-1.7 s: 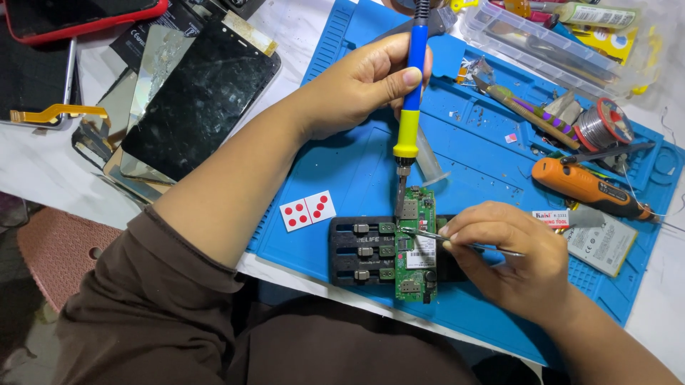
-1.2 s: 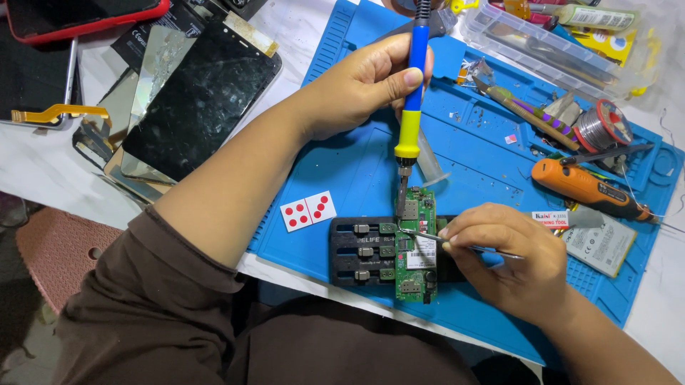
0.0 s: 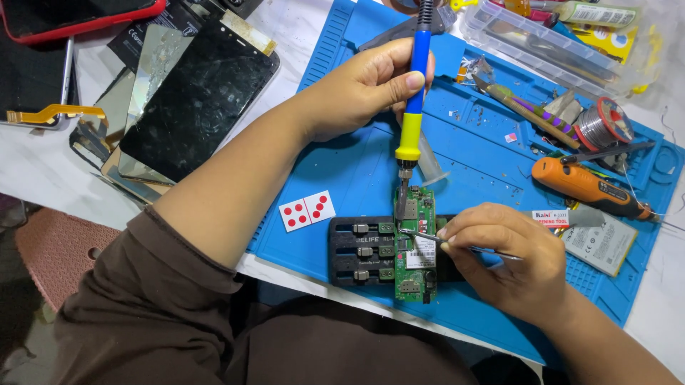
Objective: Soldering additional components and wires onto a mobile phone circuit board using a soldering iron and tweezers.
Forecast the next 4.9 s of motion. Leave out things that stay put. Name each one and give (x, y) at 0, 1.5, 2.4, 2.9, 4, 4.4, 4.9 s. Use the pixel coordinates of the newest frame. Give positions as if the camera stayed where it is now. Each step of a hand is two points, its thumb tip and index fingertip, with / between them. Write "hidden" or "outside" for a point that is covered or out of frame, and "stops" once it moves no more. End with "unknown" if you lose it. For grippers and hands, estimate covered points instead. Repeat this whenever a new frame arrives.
blue and yellow soldering iron: (414, 104) (415, 104) (415, 105) (415, 105) (417, 93) (418, 107) (435, 100)
metal tweezers: (461, 244) (462, 244) (461, 244) (461, 244) (501, 220) (511, 235) (492, 242)
left hand: (424, 81)/(429, 87) (423, 80)/(430, 86) (426, 80)/(430, 87) (425, 80)/(429, 88) (406, 58)/(438, 48) (425, 96)/(419, 94) (460, 103)/(444, 102)
right hand: (447, 247)/(455, 243) (448, 246)/(453, 243) (446, 247)/(453, 243) (445, 247)/(454, 244) (481, 228)/(491, 214) (495, 240)/(494, 228) (480, 243)/(482, 235)

